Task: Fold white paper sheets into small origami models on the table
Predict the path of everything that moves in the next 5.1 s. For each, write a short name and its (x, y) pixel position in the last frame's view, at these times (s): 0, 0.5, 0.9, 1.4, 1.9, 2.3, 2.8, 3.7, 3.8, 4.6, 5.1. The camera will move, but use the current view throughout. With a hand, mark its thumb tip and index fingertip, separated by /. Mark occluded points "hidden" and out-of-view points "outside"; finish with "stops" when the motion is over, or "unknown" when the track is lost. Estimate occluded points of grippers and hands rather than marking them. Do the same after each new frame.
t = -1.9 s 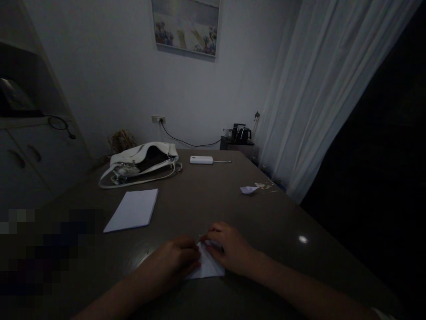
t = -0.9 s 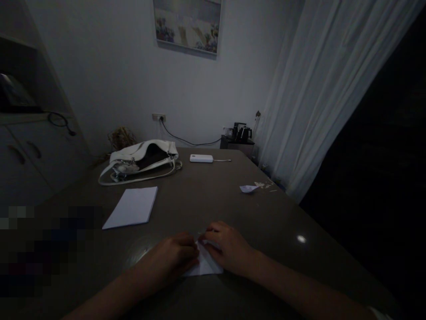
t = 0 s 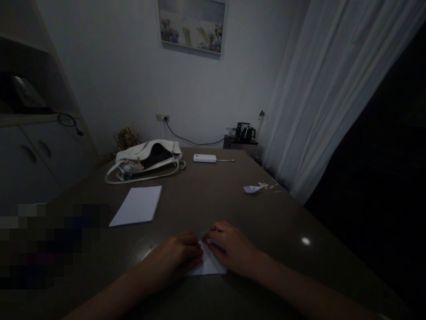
left hand: (202, 258)/(204, 264) (201, 256)/(201, 265) (197, 251)/(201, 258) (199, 237)/(201, 240) (193, 245)/(193, 247) (185, 249)/(185, 255) (188, 252)/(200, 254) (198, 263)/(209, 254) stops

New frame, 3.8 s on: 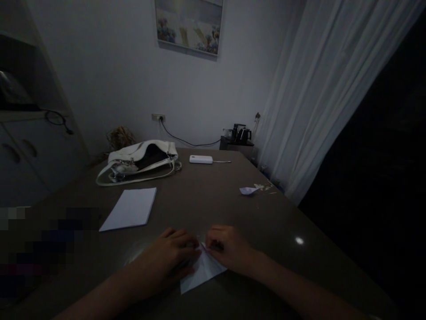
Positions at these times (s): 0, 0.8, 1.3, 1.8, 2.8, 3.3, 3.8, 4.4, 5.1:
left hand: (194, 267)/(204, 258) (197, 267)/(205, 260) (194, 266)/(207, 260) (193, 267)/(208, 261) (196, 270)/(203, 263) (196, 269)/(203, 264) (195, 268)/(201, 265) (196, 270)/(209, 263) (196, 270)/(211, 268)
right hand: (212, 247)/(208, 250) (207, 242)/(209, 242) (213, 251)/(214, 240) (211, 254)/(209, 257) (210, 273)/(205, 264) (210, 274)/(206, 265) unknown

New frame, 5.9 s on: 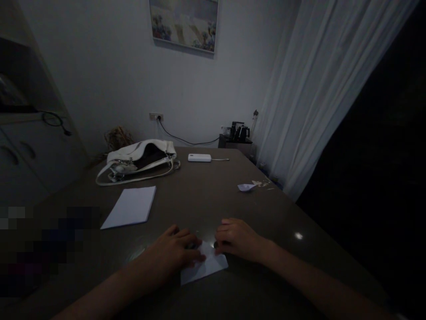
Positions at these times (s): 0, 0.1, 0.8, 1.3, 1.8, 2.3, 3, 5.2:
partly folded white paper sheet: (203, 261) (203, 262) (203, 262) (203, 262) (196, 253) (194, 245) (195, 249) (201, 247)
left hand: (196, 262)/(207, 260) (195, 262)/(207, 260) (193, 260)/(206, 260) (192, 260)/(206, 260) (189, 273)/(191, 250) (188, 254)/(190, 252) (190, 246)/(188, 251) (166, 247)/(166, 263)
right hand: (215, 256)/(221, 249) (220, 259)/(228, 253) (210, 248)/(209, 245) (220, 268)/(215, 255) (207, 269)/(205, 257) (206, 255)/(201, 255) (201, 243)/(200, 246) (226, 246)/(225, 253)

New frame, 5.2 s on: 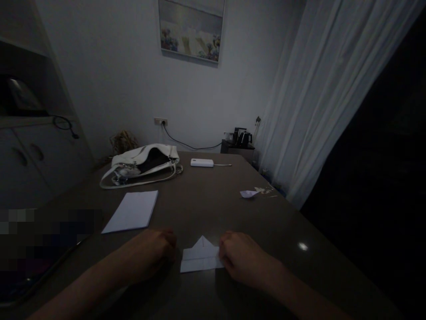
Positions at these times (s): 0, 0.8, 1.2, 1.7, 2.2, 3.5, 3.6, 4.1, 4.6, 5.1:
partly folded white paper sheet: (202, 256) (194, 259) (198, 255) (196, 245) (198, 247) (198, 243) (198, 245) (199, 250) (197, 269) (200, 271)
left hand: (166, 255)/(166, 272) (185, 257)/(183, 250) (194, 254)/(188, 249) (197, 257)/(196, 240) (196, 262)/(197, 243) (193, 250)/(201, 229) (194, 248)/(201, 232) (197, 248)/(193, 262) (199, 255)/(198, 262) (203, 260)/(195, 282)
right hand: (228, 256)/(227, 263) (228, 245)/(218, 248) (207, 260)/(208, 255) (206, 242)/(206, 240) (209, 240)/(208, 234) (206, 247)/(204, 231) (207, 247)/(205, 231) (208, 240)/(208, 238) (203, 249)/(205, 254) (207, 239)/(209, 251)

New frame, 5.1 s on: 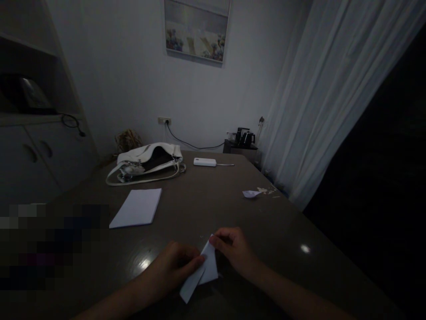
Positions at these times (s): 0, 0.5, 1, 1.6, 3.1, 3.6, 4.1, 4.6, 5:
partly folded white paper sheet: (202, 268) (204, 266) (209, 252) (200, 275) (216, 252) (212, 258) (198, 290) (197, 289) (216, 241)
left hand: (206, 257)/(197, 278) (207, 257)/(201, 273) (206, 253)/(199, 270) (208, 263)/(197, 294) (207, 261)/(201, 298) (199, 251)/(196, 270) (205, 273)/(194, 290) (207, 272)/(196, 297) (203, 261)/(196, 292)
right hand: (210, 236)/(211, 248) (213, 232)/(219, 248) (218, 223)/(222, 238) (201, 259)/(206, 262) (224, 222)/(236, 240) (221, 226)/(232, 242) (231, 213)/(231, 234) (202, 257)/(207, 265) (228, 216)/(232, 225)

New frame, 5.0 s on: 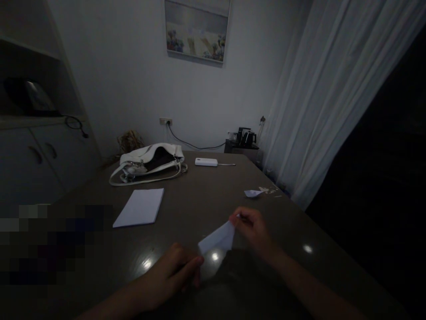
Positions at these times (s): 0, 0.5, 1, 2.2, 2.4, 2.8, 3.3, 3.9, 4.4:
partly folded white paper sheet: (218, 239) (203, 284) (203, 256) (210, 253) (208, 251) (210, 258) (213, 275) (211, 268) (207, 271)
left hand: (205, 259)/(199, 290) (209, 266)/(219, 253) (207, 253)/(211, 242) (206, 256)/(211, 235) (205, 253)/(211, 235) (206, 260)/(210, 239) (207, 258)/(207, 265) (206, 247)/(203, 257) (206, 249)/(206, 260)
right hand: (230, 215)/(233, 223) (209, 266)/(209, 265) (211, 246)/(215, 230) (213, 250)/(213, 240) (214, 243)/(210, 235) (217, 249)/(205, 239) (212, 261)/(202, 259) (210, 250)/(206, 248) (207, 256)/(210, 256)

